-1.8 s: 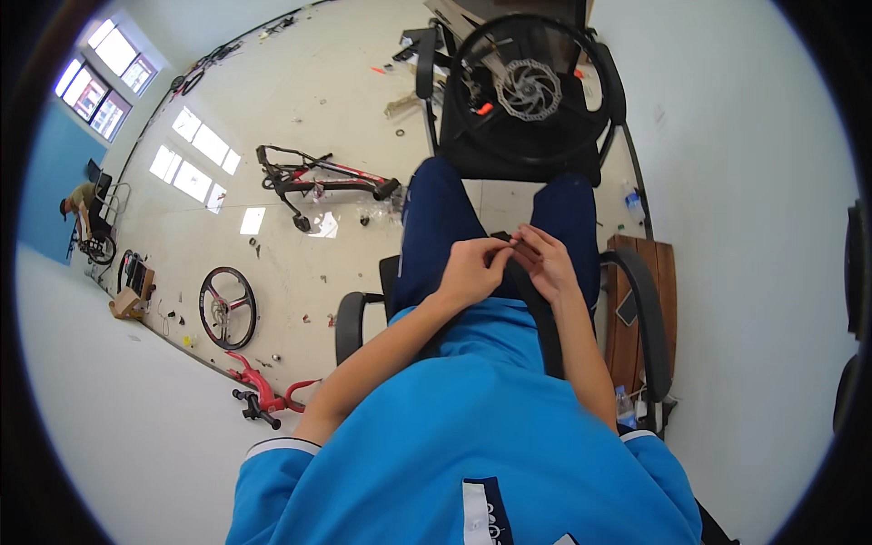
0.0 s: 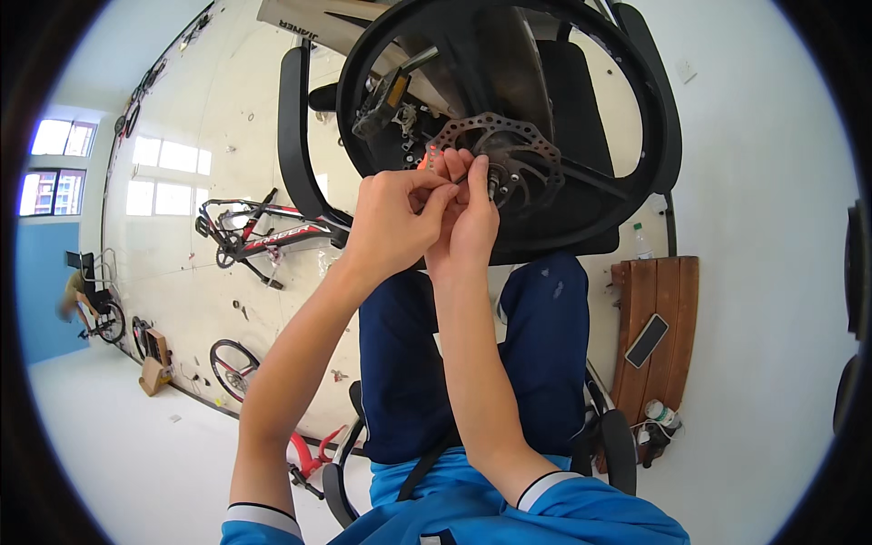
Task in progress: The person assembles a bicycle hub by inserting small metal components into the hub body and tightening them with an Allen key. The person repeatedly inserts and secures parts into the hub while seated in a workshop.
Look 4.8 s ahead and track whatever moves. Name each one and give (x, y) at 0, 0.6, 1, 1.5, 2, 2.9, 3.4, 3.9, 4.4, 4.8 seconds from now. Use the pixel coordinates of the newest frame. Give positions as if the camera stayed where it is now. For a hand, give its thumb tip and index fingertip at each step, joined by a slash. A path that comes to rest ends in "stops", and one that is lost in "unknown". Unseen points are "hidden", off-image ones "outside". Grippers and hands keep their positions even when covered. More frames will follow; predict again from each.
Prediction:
black L-shaped Allen key: (459, 180) (472, 170) hidden hidden hidden (459, 211) (479, 207) (487, 197) (472, 201) (488, 195)
left hand: (445, 189)/(443, 190) (464, 185)/(456, 189) (467, 176)/(462, 177) (497, 150)/(485, 141) (472, 161)/(488, 170) (481, 165)/(480, 177) (489, 157)/(490, 174) (485, 151)/(500, 163) (490, 156)/(489, 164) (484, 157)/(502, 166)
right hand: (485, 161)/(459, 154) (485, 183)/(454, 177) (452, 257)/(434, 252) (489, 230)/(475, 231) (462, 233)/(444, 234) (469, 212)/(446, 218) (485, 210)/(453, 213) (493, 200)/(470, 197) (475, 204)/(457, 211) (498, 191)/(477, 195)

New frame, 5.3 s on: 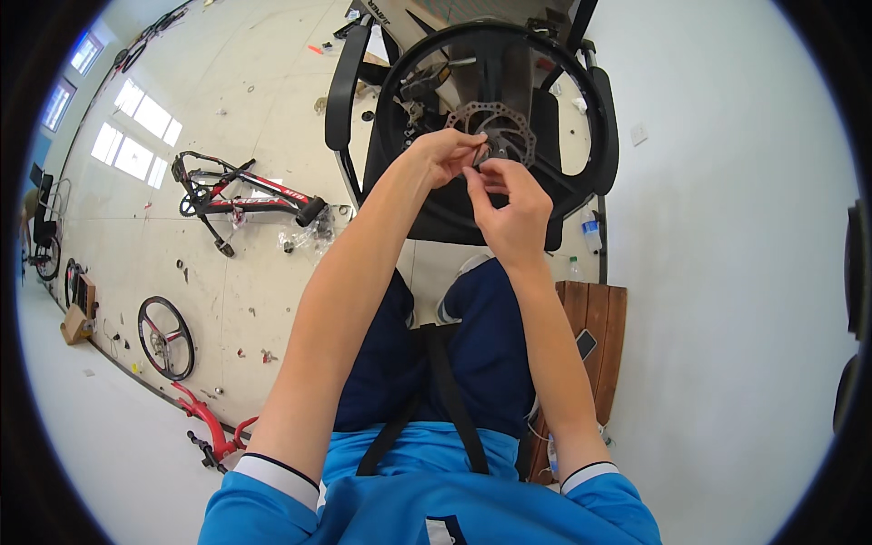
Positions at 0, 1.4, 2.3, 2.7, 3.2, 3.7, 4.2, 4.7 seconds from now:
left hand: (482, 138)/(479, 140) (481, 145)/(493, 153) (492, 141)/(483, 144) (481, 147)/(491, 158) (489, 146)/(489, 153) (492, 139)/(492, 155) (478, 144)/(483, 151) (485, 144)/(477, 149)
right hand: (471, 177)/(484, 157) (483, 175)/(484, 168) (476, 174)/(479, 185) (478, 169)/(459, 170) (480, 176)/(492, 166) (482, 167)/(462, 188) (478, 163)/(454, 160) (467, 177)/(475, 171)

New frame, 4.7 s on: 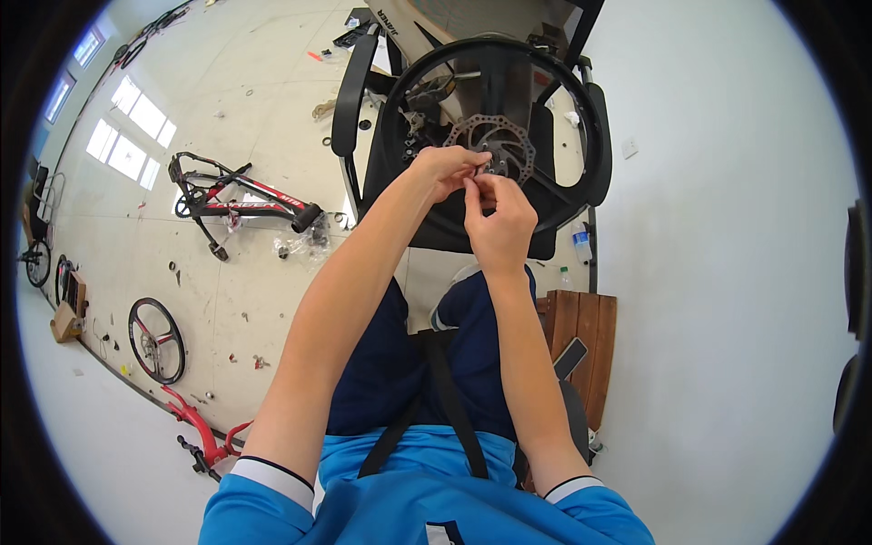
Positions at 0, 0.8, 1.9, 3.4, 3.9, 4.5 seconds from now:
black L-shaped Allen key: (477, 172) (480, 177) (484, 171) (461, 166) (481, 166) (470, 175)
left hand: (487, 156)/(479, 160) (484, 155)/(485, 159) (467, 201)/(474, 179) (453, 173)/(444, 171) (470, 173)/(473, 157) (473, 193)/(467, 174)
right hand: (473, 186)/(480, 180) (488, 186)/(482, 180) (488, 161)/(483, 150) (472, 160)/(472, 155) (478, 162)/(482, 157) (482, 169)/(475, 153)

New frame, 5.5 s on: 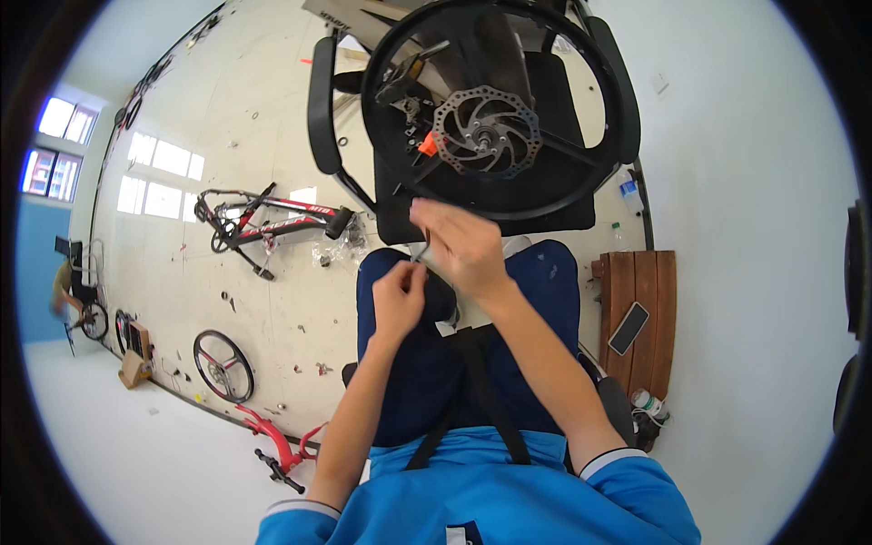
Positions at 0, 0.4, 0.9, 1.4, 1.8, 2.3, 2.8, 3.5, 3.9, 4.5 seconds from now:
black L-shaped Allen key: (425, 243) (506, 237) (491, 215) (466, 240) (492, 226) (553, 201) (568, 203) (548, 145) (550, 148) (558, 151)
small metal rotor bolt: hidden hidden hidden hidden hidden (484, 175) (502, 138) (499, 131) stops
left hand: (418, 264)/(419, 268) (473, 209)/(465, 205) (473, 214)/(459, 205) (490, 214)/(482, 214) (494, 216)/(480, 206) (480, 185)/(459, 157) (495, 137)/(482, 97) (494, 141)/(459, 106) stops
right hand: (436, 224)/(426, 212) (499, 234)/(498, 229) (479, 216)/(479, 211) (458, 244)/(455, 234) (483, 228)/(482, 220) (548, 196)/(544, 187) (563, 198)/(561, 186) (536, 139)/(541, 130) (532, 142)/(541, 129) (538, 146)/(545, 133)

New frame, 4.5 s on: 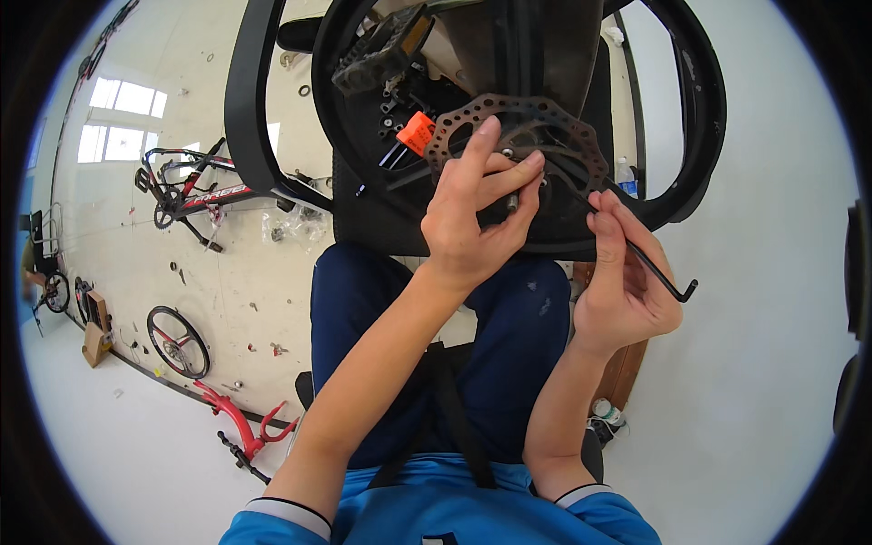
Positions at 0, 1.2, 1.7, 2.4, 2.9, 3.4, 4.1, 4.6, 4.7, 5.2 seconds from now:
black L-shaped Allen key: (621, 233) (534, 250) (520, 231) (502, 232) (523, 215) (519, 195) (530, 212) (530, 208) (540, 209) (537, 212)
left hand: (525, 171)/(480, 118) (512, 176)/(525, 157) (517, 169)/(514, 148) (489, 259)/(510, 244) (436, 301)/(420, 272) (496, 281)/(494, 259) (505, 270)/(533, 260) (544, 269)/(513, 245) (558, 270)/(525, 247) (556, 232)/(542, 228)
right hand: (593, 211)/(610, 197) (528, 207)/(546, 210) (525, 213)/(529, 206) (502, 208)/(506, 184) (512, 193)/(515, 191) (512, 184)/(525, 190) (512, 193)/(507, 162) (523, 174)/(515, 150) (522, 172)/(516, 151) (528, 182)/(523, 150)

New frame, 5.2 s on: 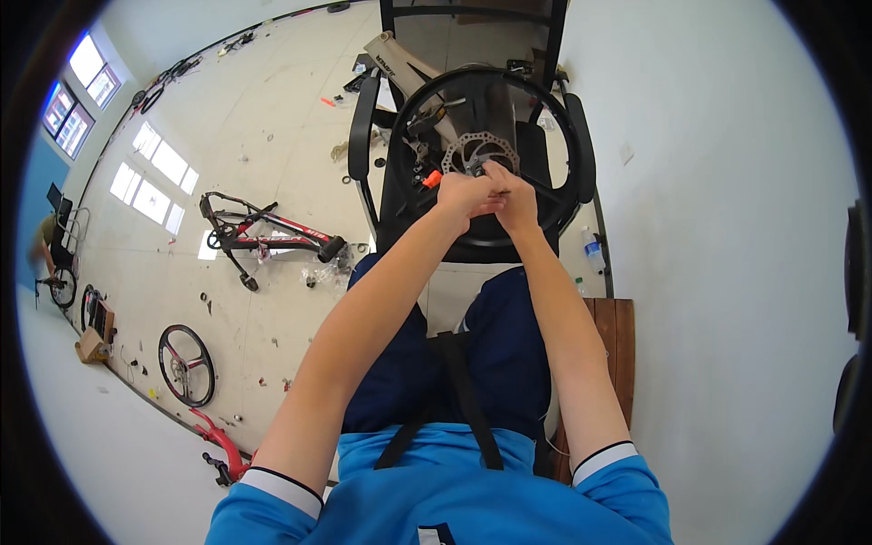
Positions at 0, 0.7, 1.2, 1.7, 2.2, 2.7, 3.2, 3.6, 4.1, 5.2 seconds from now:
black L-shaped Allen key: (496, 189) (490, 181) (497, 188) (495, 178) (476, 191) (484, 185) (490, 178) (478, 177) (486, 186) (493, 185)
left hand: (502, 184)/(497, 190) (486, 184)/(487, 193) (501, 203)/(500, 192) (497, 214)/(504, 206) (485, 191)/(489, 178) (494, 184)/(487, 179) (483, 184)/(479, 184) (477, 180)/(474, 172) (487, 172)/(486, 194) (466, 202)/(468, 195)
right hand: (492, 184)/(487, 166) (484, 171)/(493, 175) (490, 174)/(501, 179) (486, 170)/(500, 178) (490, 181)/(487, 168) (483, 171)/(496, 175) (487, 175)/(488, 165) (489, 180)/(485, 169) stops

